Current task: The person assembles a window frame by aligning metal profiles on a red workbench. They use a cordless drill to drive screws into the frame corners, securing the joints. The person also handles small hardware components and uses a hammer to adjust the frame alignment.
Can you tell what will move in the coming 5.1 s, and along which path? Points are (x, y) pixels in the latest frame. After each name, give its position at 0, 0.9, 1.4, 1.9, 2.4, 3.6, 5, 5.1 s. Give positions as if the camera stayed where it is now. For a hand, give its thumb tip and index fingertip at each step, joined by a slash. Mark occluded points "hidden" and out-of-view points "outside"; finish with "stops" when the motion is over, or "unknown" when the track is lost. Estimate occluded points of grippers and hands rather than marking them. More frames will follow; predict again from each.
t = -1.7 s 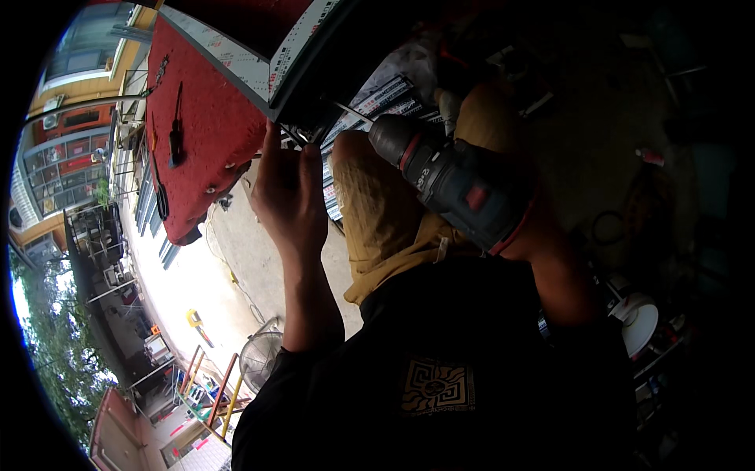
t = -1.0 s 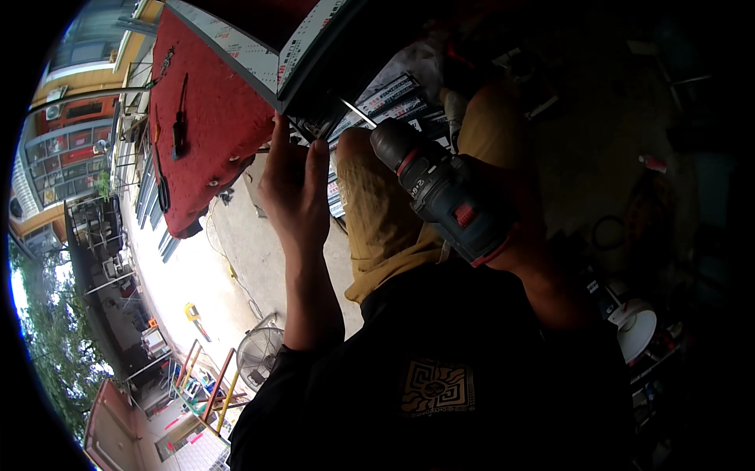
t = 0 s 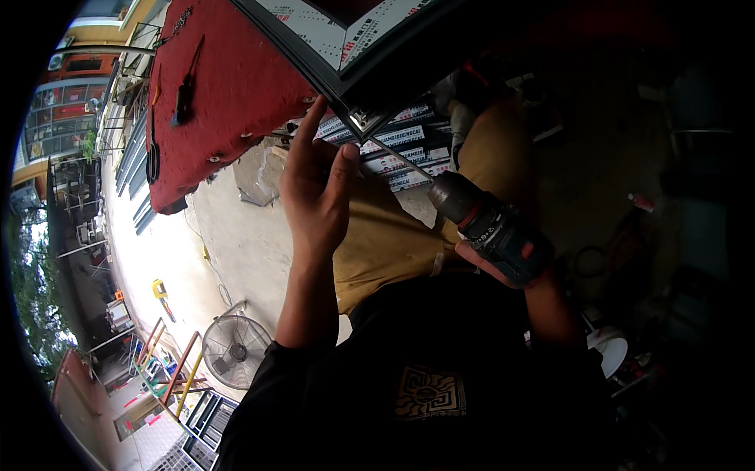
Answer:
cordless drill: (490, 230) (472, 207) (470, 189) (467, 175) (453, 176) (457, 169) stops
left hand: (355, 145)/(322, 100) (377, 202)/(373, 186) (384, 199)/(381, 189) (386, 202)/(386, 192) (403, 202)/(402, 190) (392, 176)/(400, 181) (410, 194)/(412, 187) (410, 193)/(411, 186)
right hand: (475, 239)/(462, 225) (446, 241)/(443, 218) (451, 219)/(447, 203) (449, 208)/(444, 196) (442, 209)/(435, 197) (446, 200)/(438, 193) stops

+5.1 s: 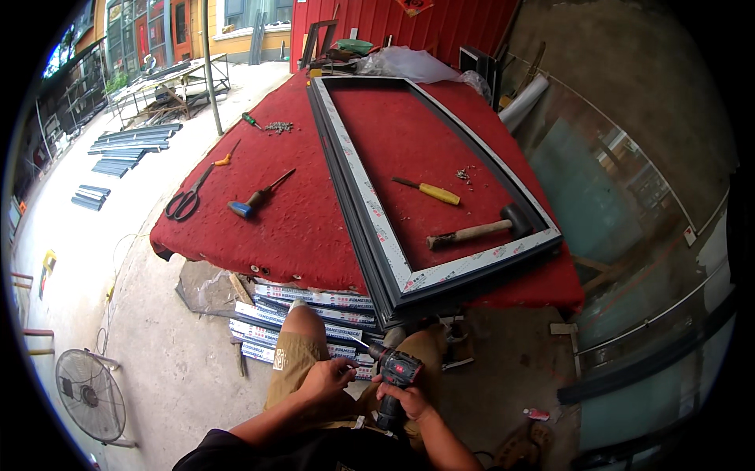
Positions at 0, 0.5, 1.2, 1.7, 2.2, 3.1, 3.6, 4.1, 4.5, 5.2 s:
cordless drill: (398, 370) (399, 370) (400, 372) (404, 378) (405, 393) (361, 383) (324, 365) (296, 366) (313, 367) (330, 374)
left hand: (355, 373)/(355, 369) (354, 374)/(353, 370) (357, 376)/(355, 373) (339, 350)/(337, 348) (329, 352)/(335, 351) (337, 386)/(343, 374) (332, 405)/(330, 370) (328, 389)/(323, 368) (336, 389)/(333, 367) (342, 394)/(341, 366)
right hand: (383, 387)/(377, 380) (383, 387)/(377, 381) (383, 389)/(377, 384) (383, 395)/(379, 382) (375, 410)/(372, 392) (344, 398)/(351, 370) (330, 395)/(337, 352) (332, 401)/(325, 359) (462, 301)/(461, 280) (437, 266)/(436, 245)

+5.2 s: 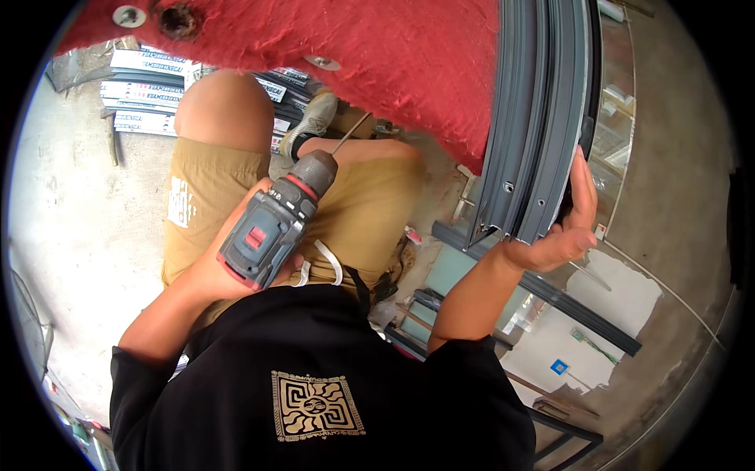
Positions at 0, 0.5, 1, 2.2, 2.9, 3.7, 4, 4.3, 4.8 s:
cordless drill: (271, 226) (272, 232) (249, 202) (234, 184) (262, 162) (323, 295) (387, 242) (443, 252) (425, 243)
left hand: (292, 264)/(295, 215) (295, 270)/(296, 223) (285, 253)/(282, 212) (268, 234)/(270, 189) (294, 207)/(280, 169) (292, 313)/(289, 296) (581, 44)/(544, 10) outside outside
right hand: (594, 241)/(574, 153) (611, 203)/(590, 127) (579, 145)/(578, 111) (433, 199)/(443, 192) (255, 222)/(292, 167) (328, 302)/(315, 267) (388, 228)/(392, 234) (413, 267)/(420, 257) (402, 260)/(412, 248)

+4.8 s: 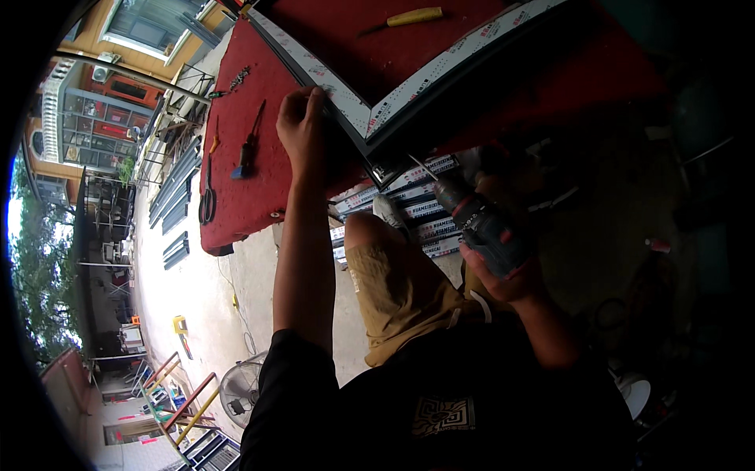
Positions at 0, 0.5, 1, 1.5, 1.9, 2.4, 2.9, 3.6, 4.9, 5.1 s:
cordless drill: (484, 230) (479, 233) (476, 231) (479, 227) (500, 241) (507, 236) (507, 240) (500, 241) (501, 248) (500, 247)
right hand: (466, 253)/(470, 239) (462, 251)/(470, 244) (454, 256)/(463, 246) (456, 254)/(466, 246) (469, 265)/(475, 255) (473, 262)/(480, 253) (475, 265)/(481, 256) (469, 269)/(478, 262) (474, 276)/(466, 265) (469, 274)/(469, 267)

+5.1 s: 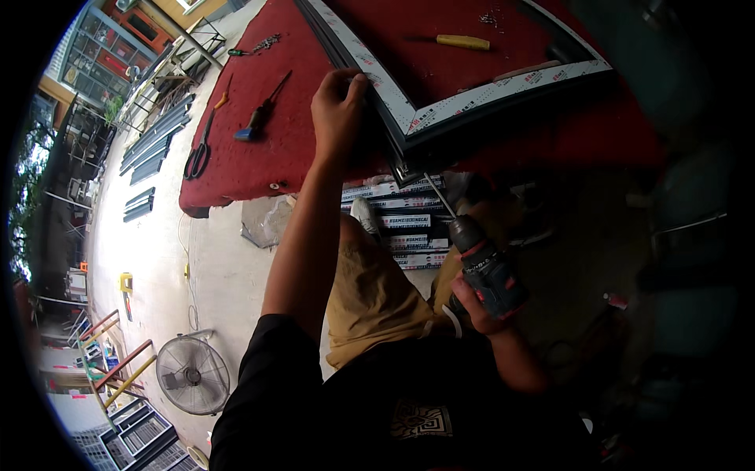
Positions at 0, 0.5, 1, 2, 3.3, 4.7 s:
cordless drill: (486, 268) (493, 263) (455, 273) (433, 291) (380, 343) (400, 337)
small silver screw: hidden hidden (351, 205) (328, 230) (370, 271) (394, 244)
left hand: (359, 76)/(360, 75) (340, 103)/(344, 90) (341, 206)/(345, 200) (316, 230)/(326, 227) (358, 256)/(377, 270) (383, 360)/(393, 315)
right hand: (452, 287)/(453, 281) (460, 279)/(463, 257) (426, 295)/(427, 283) (402, 309)/(402, 302) (395, 330)/(379, 304) (397, 237)/(387, 249)

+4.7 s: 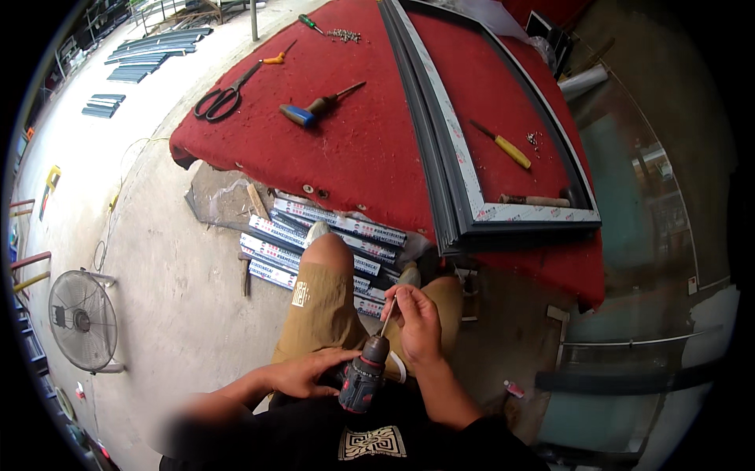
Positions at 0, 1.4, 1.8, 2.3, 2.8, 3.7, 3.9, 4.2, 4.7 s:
cordless drill: (363, 377) (326, 349) (328, 338) (327, 329) (316, 292) (359, 244) (364, 243) (364, 240) (360, 215)
small silver screw: (395, 294) (392, 284) (406, 272) (418, 256) (417, 218) (438, 212) (438, 213) (440, 215) (432, 211)
left hand: (341, 394)/(362, 355) (350, 368)/(349, 345) (355, 355)/(359, 336) (364, 349)/(366, 327) (349, 323)/(352, 301) (361, 284)/(373, 267) (362, 283)/(374, 265) (358, 280)/(375, 265) (360, 253)/(372, 249)
right hand: (402, 290)/(386, 296) (397, 278)/(382, 283) (400, 274)/(385, 282) (400, 265)/(385, 272) (453, 268)/(445, 261) (506, 177)/(504, 181) stops

